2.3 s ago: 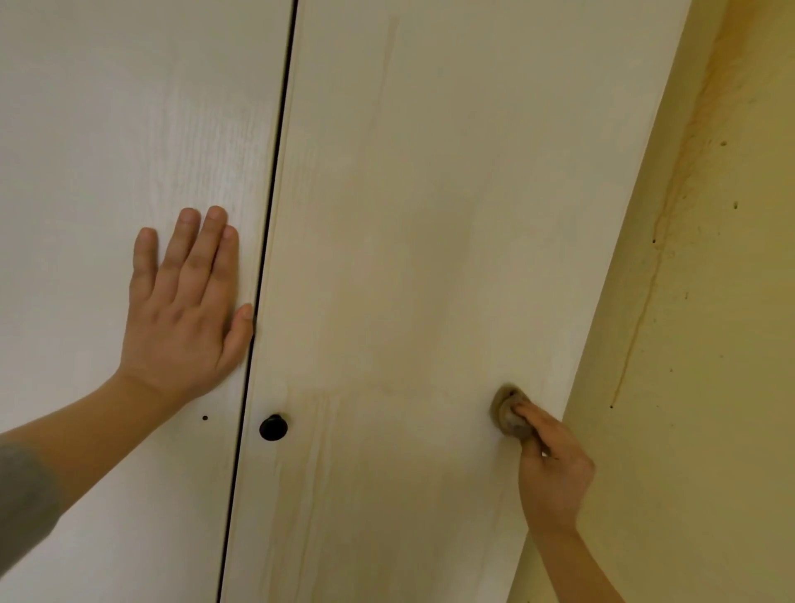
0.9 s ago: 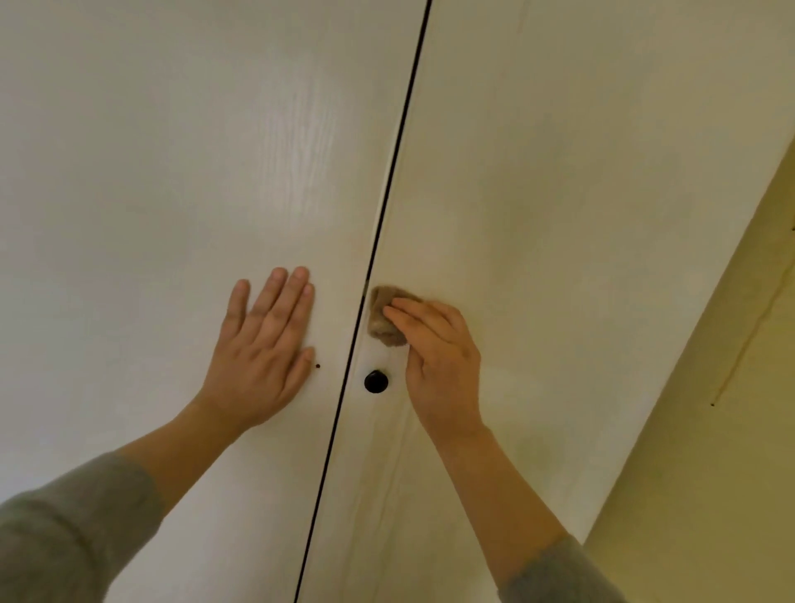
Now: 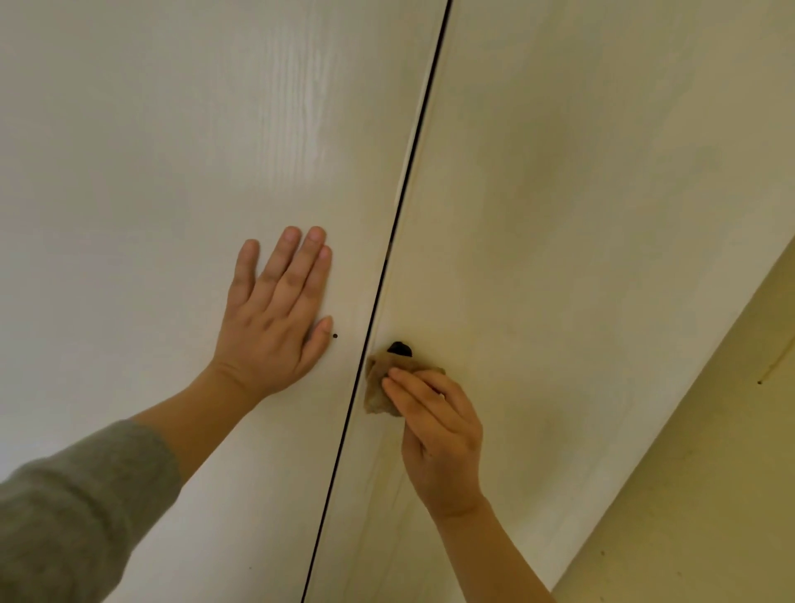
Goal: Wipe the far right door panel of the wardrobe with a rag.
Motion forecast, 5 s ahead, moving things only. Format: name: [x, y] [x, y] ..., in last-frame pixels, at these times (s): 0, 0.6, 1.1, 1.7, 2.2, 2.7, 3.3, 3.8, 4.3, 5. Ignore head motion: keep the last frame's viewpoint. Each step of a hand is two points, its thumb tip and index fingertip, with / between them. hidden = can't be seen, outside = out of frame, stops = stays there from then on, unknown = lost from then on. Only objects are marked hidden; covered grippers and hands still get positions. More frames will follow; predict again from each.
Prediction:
small brown rag: [391, 383] [373, 422] [394, 296] [445, 359] [437, 425] [529, 314] [563, 306] [567, 395] [556, 454] [587, 460]
left hand: [327, 304]/[321, 238] [327, 306]/[322, 239] [325, 306]/[320, 238] [326, 305]/[318, 239] [328, 303]/[320, 236] [327, 304]/[318, 239] [325, 304]/[317, 238] [326, 304]/[317, 238] [324, 303]/[317, 235] [379, 332]/[375, 272]
right hand: [412, 386]/[393, 372] [404, 427]/[378, 407] [436, 299]/[405, 277] [469, 375]/[455, 346] [461, 439]/[436, 415] [552, 344]/[544, 309] [559, 313]/[579, 303] [564, 395]/[570, 400] [550, 458]/[563, 455] [584, 467]/[596, 465]

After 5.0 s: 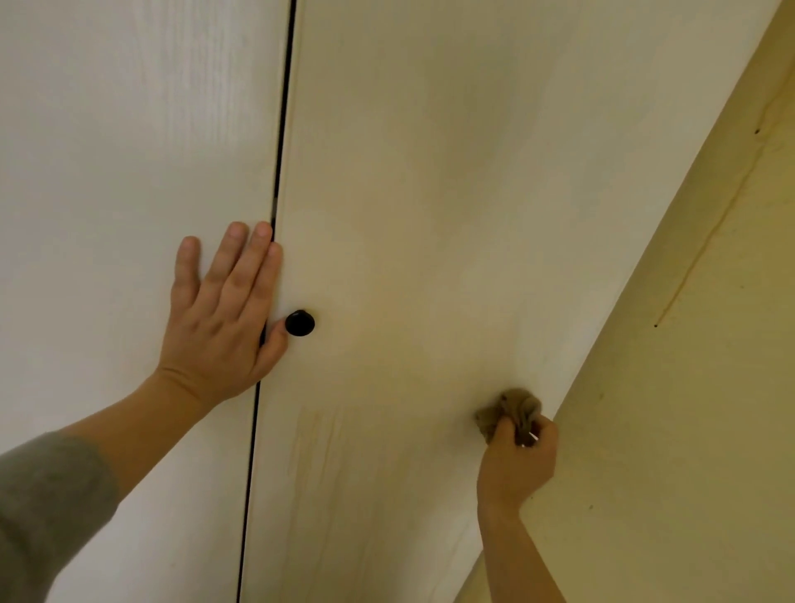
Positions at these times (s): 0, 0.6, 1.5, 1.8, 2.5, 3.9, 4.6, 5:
small brown rag: [511, 415] [546, 414] [508, 327] [484, 474] [312, 393] [353, 363] [399, 370] [364, 514]
left hand: [282, 302]/[267, 234] [283, 301]/[263, 232] [286, 302]/[266, 231] [286, 302]/[268, 231] [201, 384]/[199, 323] [234, 387]/[215, 325] [250, 384]/[227, 330] [251, 387]/[227, 333]
right hand: [508, 422]/[518, 419] [545, 419]/[554, 416] [496, 341]/[506, 337] [484, 474]/[486, 479] [331, 404]/[321, 379] [381, 376]/[369, 356] [421, 380]/[410, 360] [377, 519]/[365, 505]

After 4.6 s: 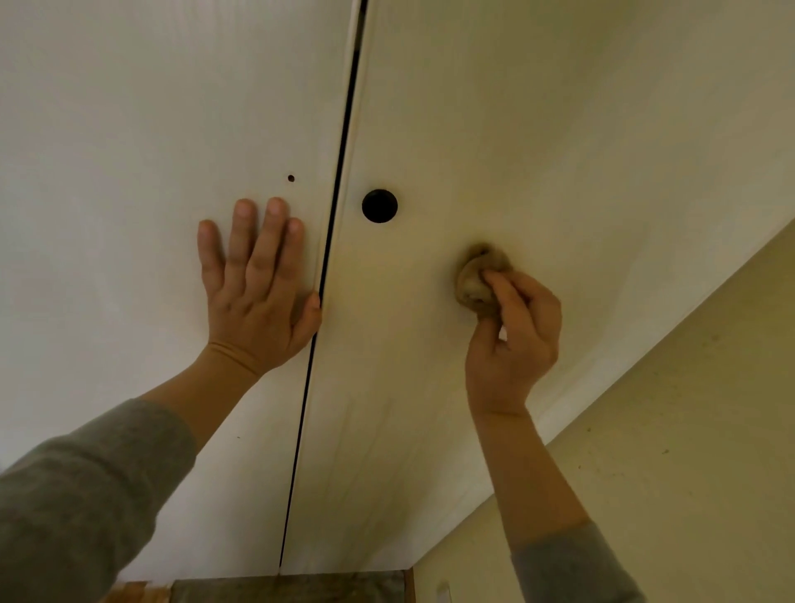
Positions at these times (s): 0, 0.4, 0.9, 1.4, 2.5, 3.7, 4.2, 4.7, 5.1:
small brown rag: [481, 280] [418, 422] [468, 374] [550, 293] [561, 394] [588, 401] [534, 433] [478, 462] [434, 506]
left hand: [313, 278]/[290, 209] [313, 280]/[291, 212] [312, 278]/[290, 210] [315, 281]/[290, 213] [314, 280]/[290, 211] [316, 281]/[290, 210] [319, 282]/[293, 212] [279, 387]/[277, 322] [256, 478]/[260, 424]
right hand: [505, 294]/[497, 269] [431, 428]/[419, 413] [485, 383]/[473, 364] [566, 318]/[563, 291] [559, 404]/[568, 391] [587, 396]/[589, 395] [537, 429]/[536, 427] [483, 448]/[474, 462] [439, 494]/[432, 509]

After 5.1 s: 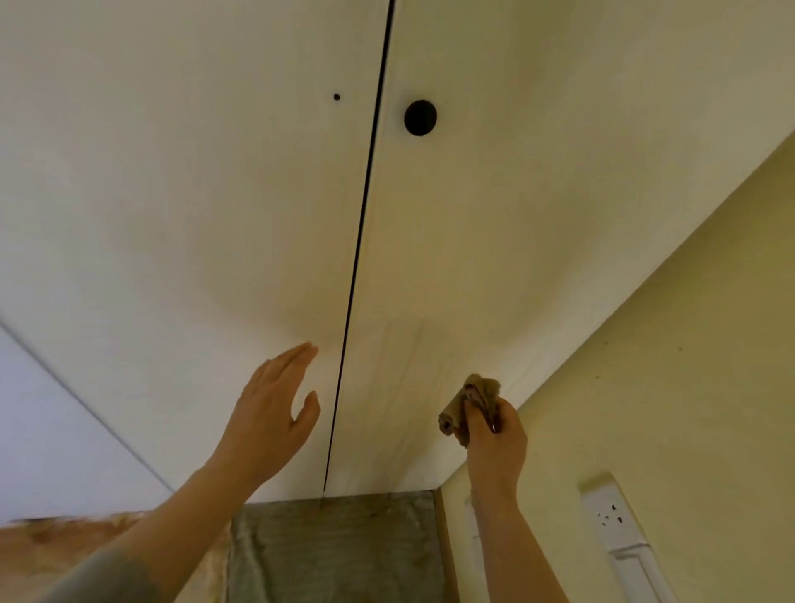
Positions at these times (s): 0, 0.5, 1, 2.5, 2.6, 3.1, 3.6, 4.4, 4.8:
small brown rag: [471, 407] [455, 444] [473, 447] [411, 391] [412, 369] [357, 333] [444, 298] [455, 327] [497, 318]
left hand: [316, 389]/[313, 347] [311, 462]/[304, 416] [336, 484]/[326, 437] [315, 360]/[308, 323] [307, 357]/[304, 325] [302, 355]/[302, 327] [304, 354]/[302, 325] [333, 353]/[327, 322] [333, 354]/[326, 323]
right hand: [474, 397]/[469, 408] [457, 436]/[453, 446] [473, 440]/[470, 442] [421, 392]/[407, 393] [425, 375]/[409, 368] [379, 345]/[367, 324] [464, 318]/[453, 293] [469, 349]/[462, 322] [511, 339]/[507, 314]

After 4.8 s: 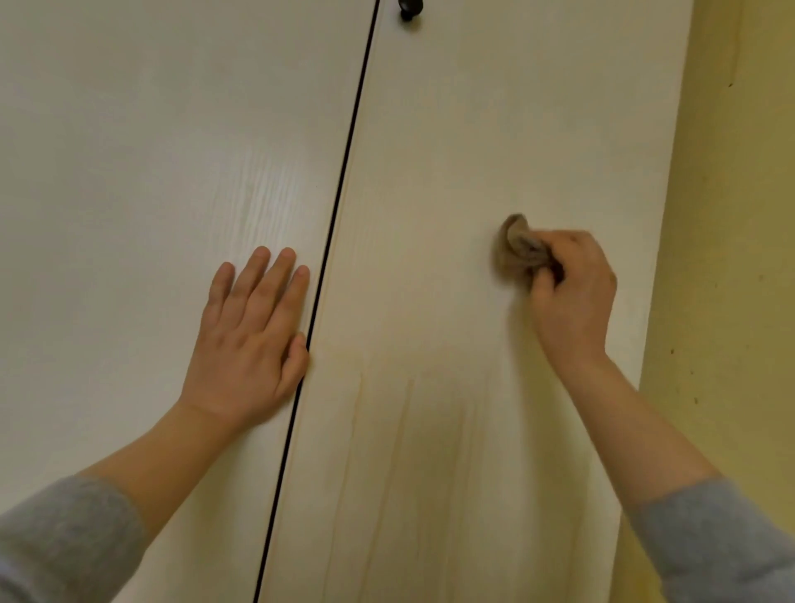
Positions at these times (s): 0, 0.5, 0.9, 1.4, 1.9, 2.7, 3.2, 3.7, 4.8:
small brown rag: [522, 249] [510, 329] [496, 343] [538, 274] [549, 290] [586, 362] [541, 399] [390, 333] [349, 400]
left hand: [296, 328]/[295, 264] [297, 327]/[294, 263] [298, 326]/[295, 264] [300, 328]/[296, 263] [301, 328]/[295, 265] [302, 329]/[296, 266] [300, 331]/[294, 269] [241, 390]/[246, 325] [237, 388]/[244, 324]
right hand: [550, 274]/[532, 239] [540, 360]/[521, 319] [516, 373]/[504, 340] [530, 281]/[549, 266] [552, 295]/[555, 278] [590, 377]/[598, 351] [541, 404]/[535, 384] [405, 346]/[398, 314] [372, 429]/[358, 392]

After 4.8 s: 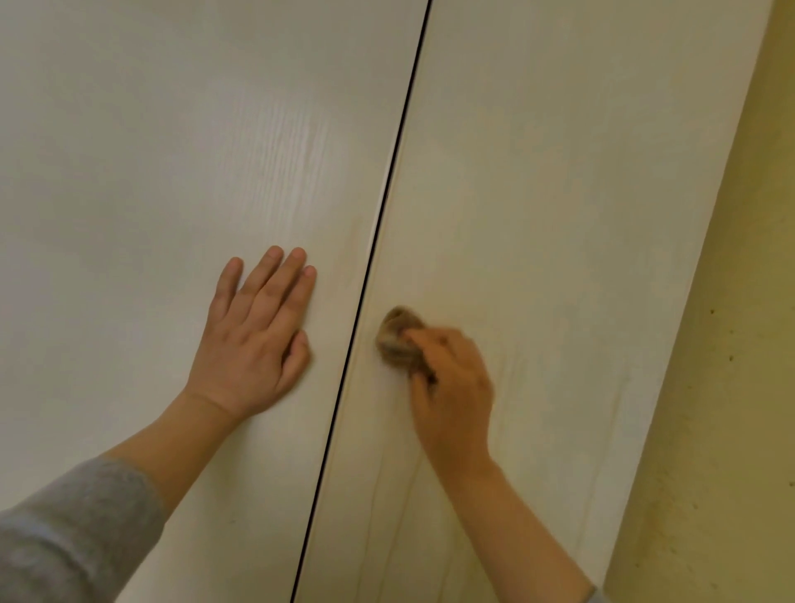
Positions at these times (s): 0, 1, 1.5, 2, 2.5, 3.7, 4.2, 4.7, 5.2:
small brown rag: [401, 339] [484, 336] [446, 416] [476, 401] [576, 326] [648, 338] [656, 383] [524, 419] [586, 394]
right hand: [423, 367]/[410, 333] [504, 363]/[493, 328] [466, 439]/[453, 401] [489, 433]/[483, 394] [589, 353]/[588, 324] [657, 368]/[660, 336] [657, 407]/[668, 380] [528, 440]/[528, 405] [577, 416]/[587, 390]

